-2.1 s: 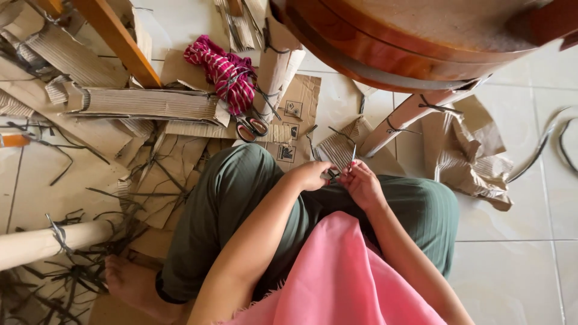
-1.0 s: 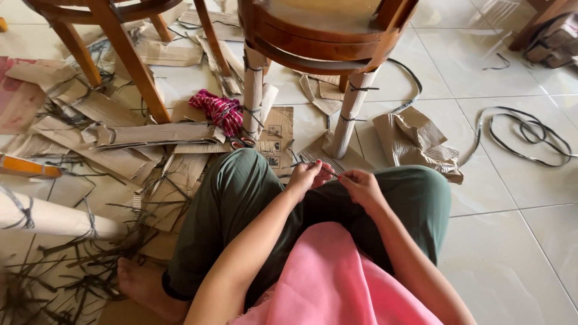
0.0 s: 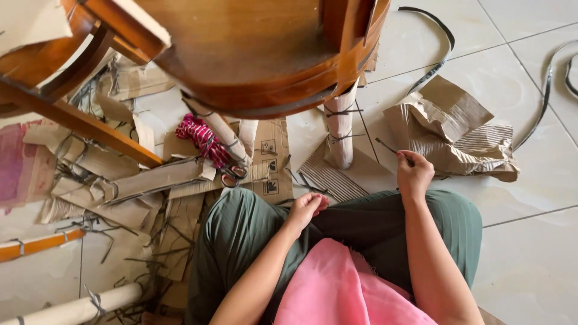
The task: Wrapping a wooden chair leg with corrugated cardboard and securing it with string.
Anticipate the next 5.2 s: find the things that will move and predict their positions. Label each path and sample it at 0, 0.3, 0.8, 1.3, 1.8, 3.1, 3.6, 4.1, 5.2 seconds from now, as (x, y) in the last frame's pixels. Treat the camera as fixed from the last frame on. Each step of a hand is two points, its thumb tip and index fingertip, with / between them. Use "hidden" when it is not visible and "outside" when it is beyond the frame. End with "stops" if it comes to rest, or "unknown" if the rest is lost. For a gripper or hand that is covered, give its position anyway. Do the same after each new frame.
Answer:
black tie string: (393, 151) (382, 132) (355, 133) (341, 149) (350, 166) (338, 160) (339, 161) (343, 163) (344, 170)
left hand: (321, 196)/(327, 198) (319, 193)/(322, 190) (324, 140)/(316, 125) (324, 159)/(327, 160) (348, 166)/(349, 165) (335, 156)/(334, 159) (341, 159)/(338, 160) (342, 158)/(335, 160) (330, 170)/(337, 174)
right hand: (401, 154)/(401, 151) (388, 134)/(387, 133) (362, 134)/(362, 134) (358, 147)/(355, 146) (355, 173)/(355, 176) (350, 165)/(344, 166) (349, 171)/(343, 168) (352, 177)/(352, 178) (354, 181)/(352, 182)

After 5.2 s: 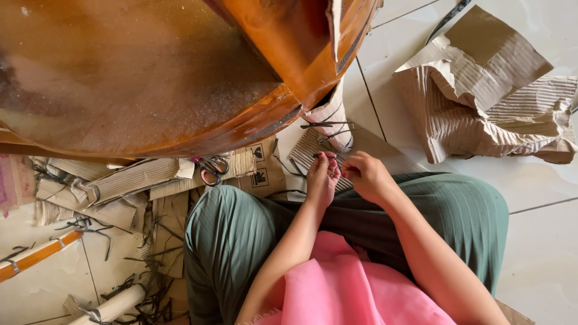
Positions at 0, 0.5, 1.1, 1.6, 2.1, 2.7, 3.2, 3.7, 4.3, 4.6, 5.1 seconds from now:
black tie string: (338, 155) (340, 153) (333, 148) (335, 146) (344, 145) (345, 149) (343, 150) (340, 150) stops
left hand: (322, 153)/(331, 155) (318, 150)/(324, 156) (303, 145)/(311, 151) (334, 146)/(333, 145) (342, 150)/(338, 148) (346, 149)/(341, 146) (347, 151)/(342, 148) (344, 154)/(342, 147) (342, 151)/(338, 149) (342, 153)/(336, 150) (335, 154)/(335, 152)
right hand: (348, 172)/(347, 175) (348, 171)/(351, 170) (348, 151)/(352, 154) (345, 147)/(349, 149) (352, 148)/(354, 141) (345, 164)/(345, 161) (350, 150)/(347, 145) (342, 150)/(346, 146) (341, 152)/(347, 147) (343, 155)/(347, 152) (339, 157)/(341, 154)

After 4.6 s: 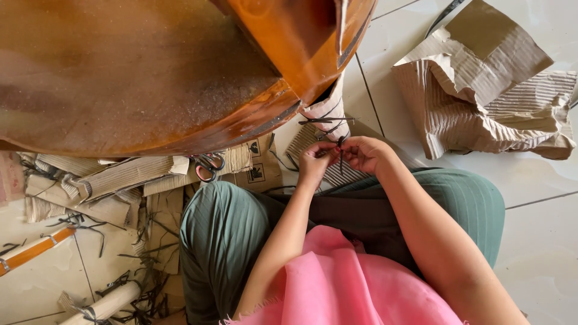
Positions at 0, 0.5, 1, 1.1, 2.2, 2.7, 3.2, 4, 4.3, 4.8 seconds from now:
black tie string: (340, 146) (336, 146) (340, 144) (340, 143) (324, 161) stops
bunch of black tie strings: hidden hidden hidden hidden hidden hidden hidden (321, 158) (354, 159) (363, 115)
left hand: (340, 147)/(334, 144) (333, 148)/(333, 146) (332, 148)/(335, 148) (331, 145)/(334, 147) (319, 158)/(316, 147) (322, 183)/(321, 173) (305, 176)/(303, 174) (324, 165)/(330, 177) (337, 178)/(340, 170) (230, 161)/(202, 148)
right hand: (341, 149)/(345, 146) (337, 151)/(339, 149) (347, 150)/(347, 148) (349, 147)/(349, 147) (318, 136)/(336, 110) (320, 133)/(331, 116) (336, 147)/(349, 128) (312, 170)/(309, 148) (363, 122)/(352, 131) (346, 121)/(363, 103)

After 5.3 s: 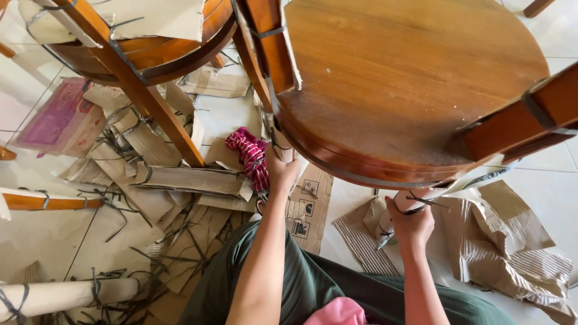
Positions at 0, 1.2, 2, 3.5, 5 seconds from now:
round wooden chair: (402, 90) (444, 94) (459, 103) (507, 114) (456, 108)
bunch of black tie strings: (415, 204) hidden hidden (419, 275) (452, 242)
left hand: (296, 160)/(279, 139) (339, 187)/(318, 162) (385, 212)/(369, 189) (370, 146)/(350, 119) (334, 184)/(325, 170)
right hand: (387, 204)/(414, 201) (322, 201)/(337, 186) (364, 219)/(366, 206) (403, 241)/(414, 242) (420, 217)/(440, 210)

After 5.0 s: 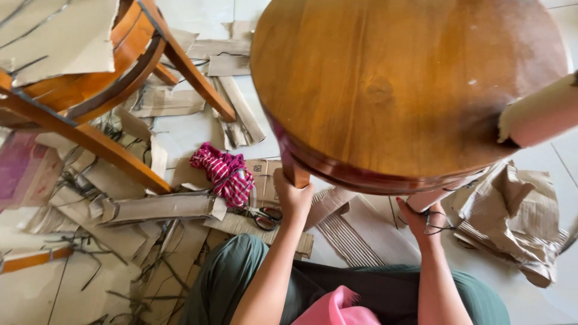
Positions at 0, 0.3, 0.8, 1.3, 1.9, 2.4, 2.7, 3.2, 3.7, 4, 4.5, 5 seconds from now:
round wooden chair: (406, 90) (401, 86) (391, 89) (404, 130) (373, 149) (382, 151) (397, 155) (396, 165) stops
bunch of black tie strings: (433, 222) (436, 220) (429, 221) (387, 263) (346, 246) (357, 259) (398, 266) (352, 257) (375, 275) (348, 237) (341, 224) (342, 223)
corrugated cardboard strip: (327, 206) (327, 206) (327, 206) (327, 206) (327, 206) (356, 244) (383, 249) (380, 237) (332, 219) (331, 212) (337, 199) (338, 199)
left hand: (303, 188)/(292, 175) (311, 192)/(297, 180) (317, 200)/(292, 180) (308, 210)/(298, 195) (326, 207)/(311, 185) (334, 208)/(320, 194) (345, 215)/(330, 200) (343, 245)/(318, 202) (323, 235)/(324, 221) (319, 221)/(324, 214) (323, 206)/(320, 197) (316, 214)/(317, 207)
right hand: (399, 203)/(417, 192) (408, 200)/(427, 191) (412, 200)/(432, 193) (376, 232)/(370, 227) (341, 236)/(342, 218) (366, 256)/(361, 253) (409, 266)/(400, 256) (373, 245)/(361, 238) (359, 255)/(356, 249) (334, 246)/(359, 210) (341, 221)/(358, 203) (345, 221)/(357, 209)

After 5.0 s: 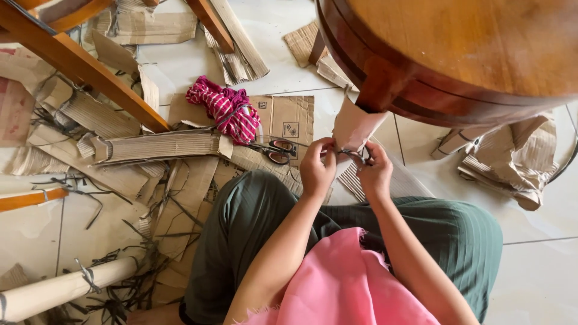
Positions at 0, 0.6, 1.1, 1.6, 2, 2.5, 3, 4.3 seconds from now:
bunch of black tie strings: (354, 156) (380, 175) (379, 184) (374, 189) (352, 177) (342, 170) (338, 174) (357, 184)
left hand: (330, 147)/(331, 140) (354, 172)/(346, 178) (363, 189)/(361, 201) (357, 186)/(359, 169) (351, 171)/(352, 172) (339, 164)/(341, 165) (327, 156)/(331, 160) (346, 181)/(344, 191)
right hand: (354, 156)/(367, 144) (380, 185)/(390, 164) (398, 173)/(404, 161) (389, 171)/(393, 159) (384, 168)/(380, 154) (355, 188)/(351, 183) (367, 190)/(360, 194) (377, 187)/(373, 189)

